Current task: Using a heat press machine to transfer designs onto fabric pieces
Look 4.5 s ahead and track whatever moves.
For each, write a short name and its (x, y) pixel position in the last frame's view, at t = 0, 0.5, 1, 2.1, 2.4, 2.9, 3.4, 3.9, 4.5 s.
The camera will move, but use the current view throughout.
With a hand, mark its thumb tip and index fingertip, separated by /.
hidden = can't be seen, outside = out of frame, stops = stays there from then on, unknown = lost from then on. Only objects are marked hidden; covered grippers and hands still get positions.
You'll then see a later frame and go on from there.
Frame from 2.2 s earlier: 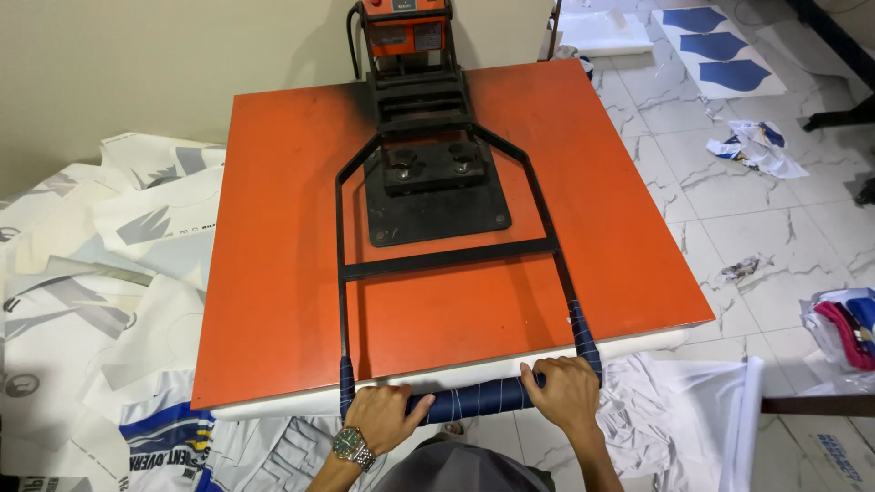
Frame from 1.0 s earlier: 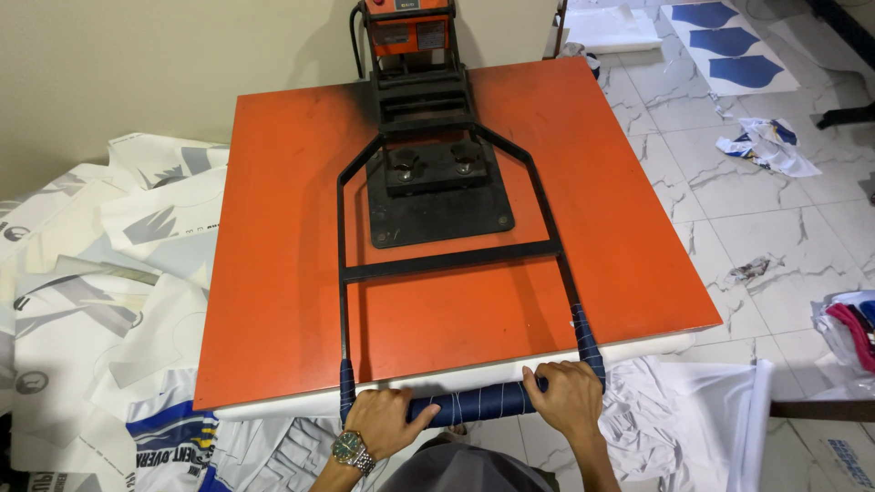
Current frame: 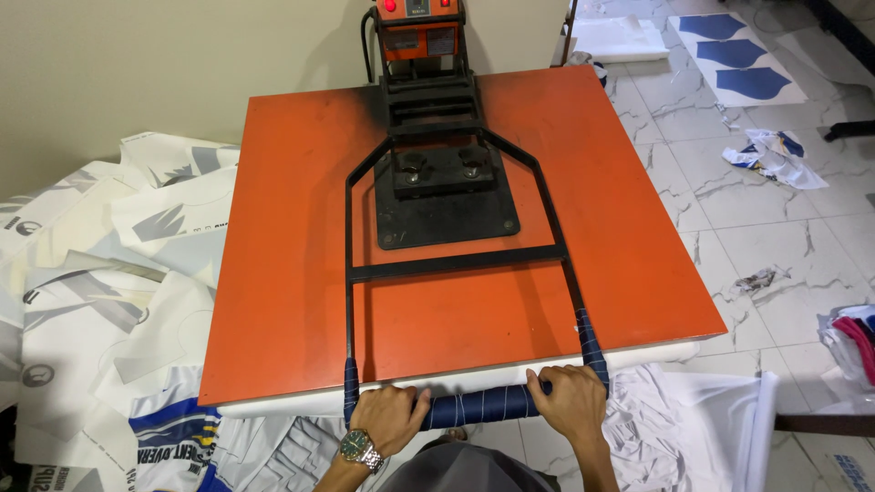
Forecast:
orange heat press lid with blue-wrapped handle: (454, 235) (452, 238) (454, 237) (455, 237) (456, 237) (456, 240) (446, 235) (448, 251) (578, 191)
white padded sliding press tray: (458, 381) (458, 381) (458, 381) (458, 381) (458, 381) (458, 381) (458, 381) (275, 420) (471, 410)
left hand: (430, 392)/(405, 414) (436, 402)/(439, 388) (438, 416)/(440, 397) (445, 436)/(443, 399) (441, 436)/(448, 393) (456, 434)/(450, 387) (457, 443)/(427, 397) (423, 452)/(422, 418) (431, 480)/(427, 452)
right hand: (529, 372)/(542, 389) (531, 373)/(545, 390) (531, 372)/(545, 392) (531, 372)/(544, 394) (532, 373)/(546, 394) (528, 374)/(544, 389) (558, 375)/(569, 380) (573, 372)/(587, 380) (452, 468)/(446, 453)

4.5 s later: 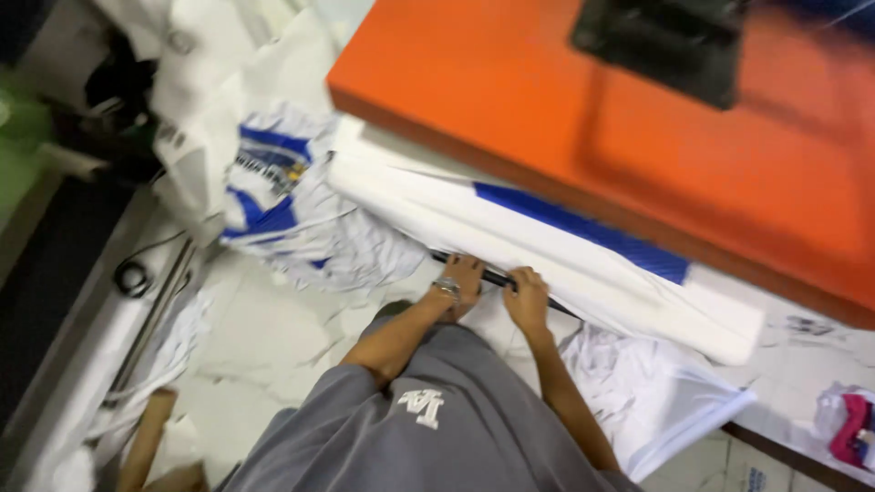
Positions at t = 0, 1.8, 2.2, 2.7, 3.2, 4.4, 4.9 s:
white padded sliding press tray: (533, 260) (531, 315) (510, 292) stops
fabric printed with blue and yellow jersey design: (581, 235) (581, 235) (507, 298) (511, 292) (454, 243) (337, 200) (339, 206)
plain white fabric length: (649, 390) hidden hidden hidden hidden (545, 286) (520, 294)
right hand: (507, 286)/(507, 274) (428, 448)/(433, 436) (463, 448)/(474, 436) (426, 288)/(431, 291) (379, 71)/(390, 71) (335, 63)/(353, 63) (338, 67)/(343, 63)

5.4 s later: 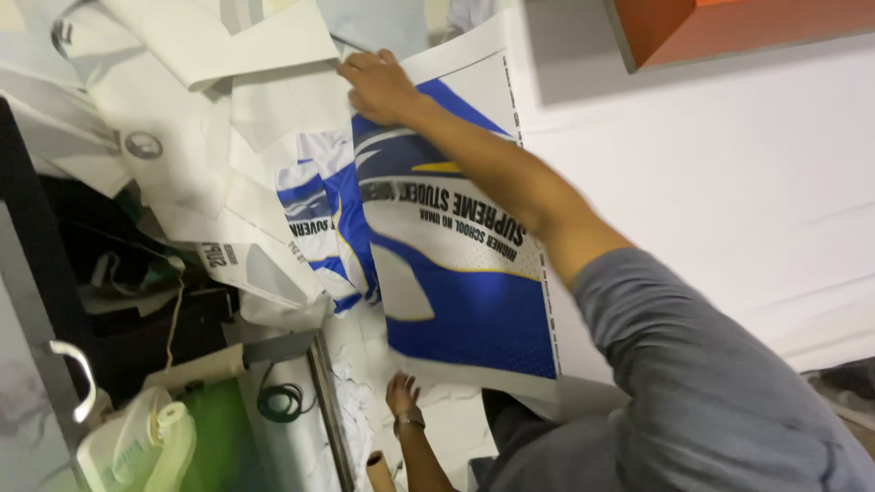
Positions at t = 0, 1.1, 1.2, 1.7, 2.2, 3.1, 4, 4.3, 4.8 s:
plain white fabric length: (704, 198) (735, 216) (735, 216) (703, 175) (724, 169) (749, 187) (739, 212) (745, 195) (745, 195)
left hand: (399, 368)/(397, 368) (593, 325)/(566, 304) (622, 335)/(598, 320) (864, 331)/(868, 313) (857, 306)/(854, 304) (874, 325)/(871, 323) (804, 356)/(791, 345) (827, 359)/(807, 358) outside
right hand: (354, 95)/(343, 75) (670, 283)/(655, 266) (763, 264)/(752, 254) outside outside outside (845, 370)/(836, 350) outside outside

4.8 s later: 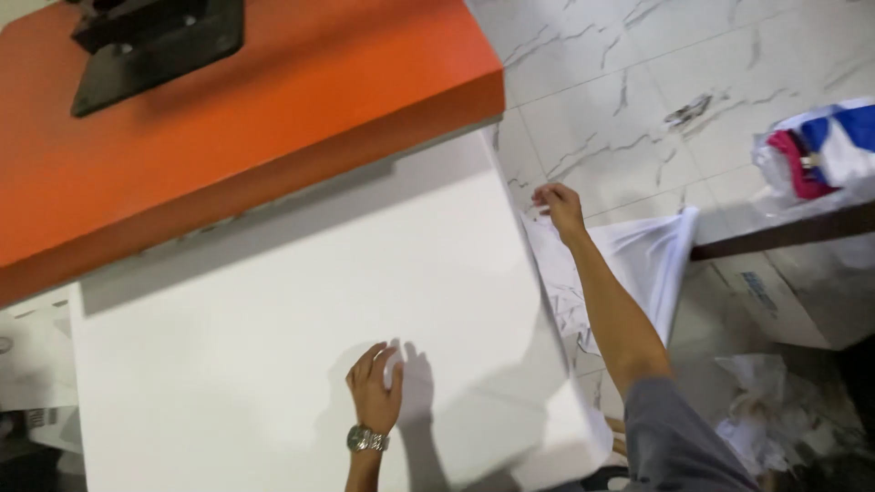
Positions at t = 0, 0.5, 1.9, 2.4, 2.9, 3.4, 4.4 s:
plain white fabric length: (342, 342) (400, 328) (349, 345) (321, 342) stops
left hand: (397, 367)/(393, 350) (490, 152)/(471, 144) (474, 234)/(450, 211) (364, 437)/(331, 421) outside outside outside
right hand: (542, 196)/(534, 198) (496, 154)/(494, 155) (512, 154)/(508, 149) (484, 223)/(479, 213) outside outside outside

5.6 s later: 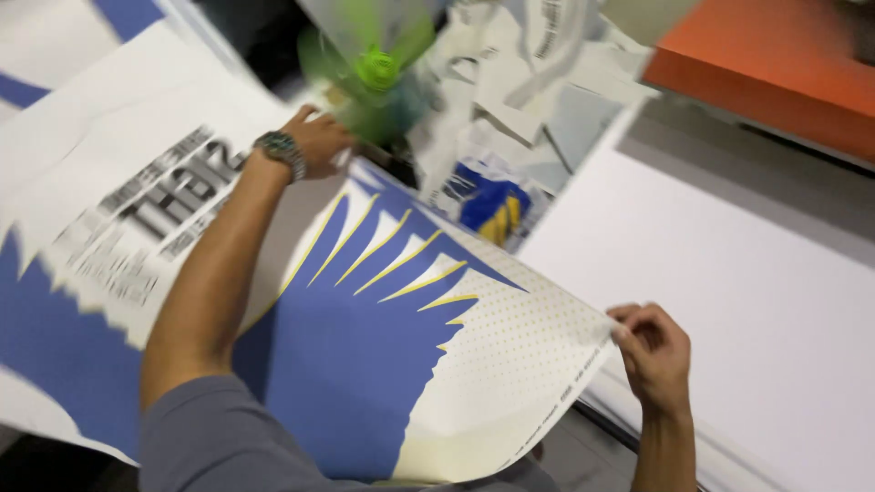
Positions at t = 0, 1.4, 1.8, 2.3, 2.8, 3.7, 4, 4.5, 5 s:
transfer paper with blue wing design: (308, 294) outside outside (865, 353) (829, 337) (731, 279) (741, 286) (762, 287) (747, 305)

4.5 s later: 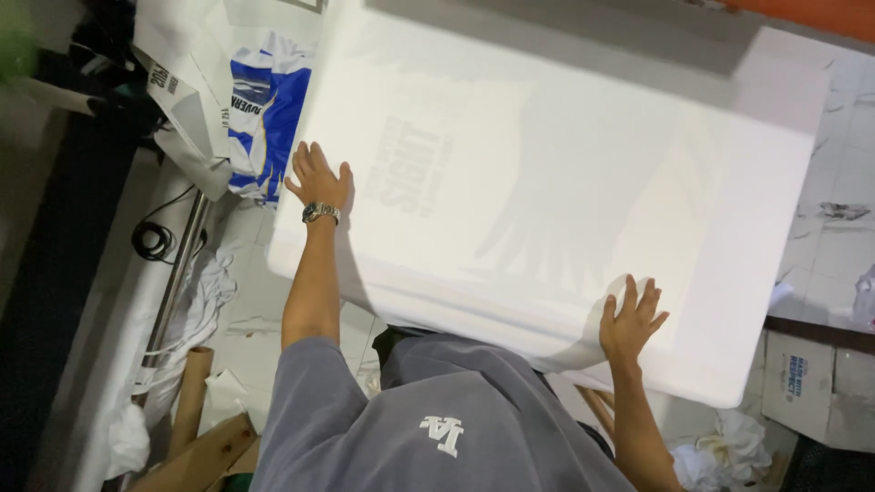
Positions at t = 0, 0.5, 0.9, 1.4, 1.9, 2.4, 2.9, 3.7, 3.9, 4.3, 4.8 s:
orange heat press lid with blue-wrapped handle: (813, 16) (813, 16) (813, 16) (813, 16) (813, 16) (813, 16) (813, 16) outside outside outside outside
white padded sliding press tray: (547, 184) (547, 184) (547, 184) (547, 184) (547, 184) (547, 184) (566, 144) (556, 107) (566, 100) (585, 83) (585, 83)
transfer paper with blue wing design: (513, 171) (503, 194) (500, 194) (509, 187) (513, 183) (550, 81) (550, 81) (550, 81) (550, 81) (550, 81) hidden
left hand: (345, 164)/(313, 143) (316, 187)/(279, 166) (309, 193)/(274, 182) (305, 191)/(273, 182) (308, 196)/(274, 185) (312, 188)/(281, 175) (492, 263)/(494, 249) (534, 173)/(520, 170) (553, 138)/(540, 140) (549, 133)/(539, 132) (672, 112)/(658, 98)
right hand: (611, 298)/(631, 276) (626, 312)/(649, 293) (627, 318)/(650, 298) (625, 318)/(647, 298) (623, 326)/(649, 315) (632, 312)/(654, 303) (571, 261)/(563, 264) unknown

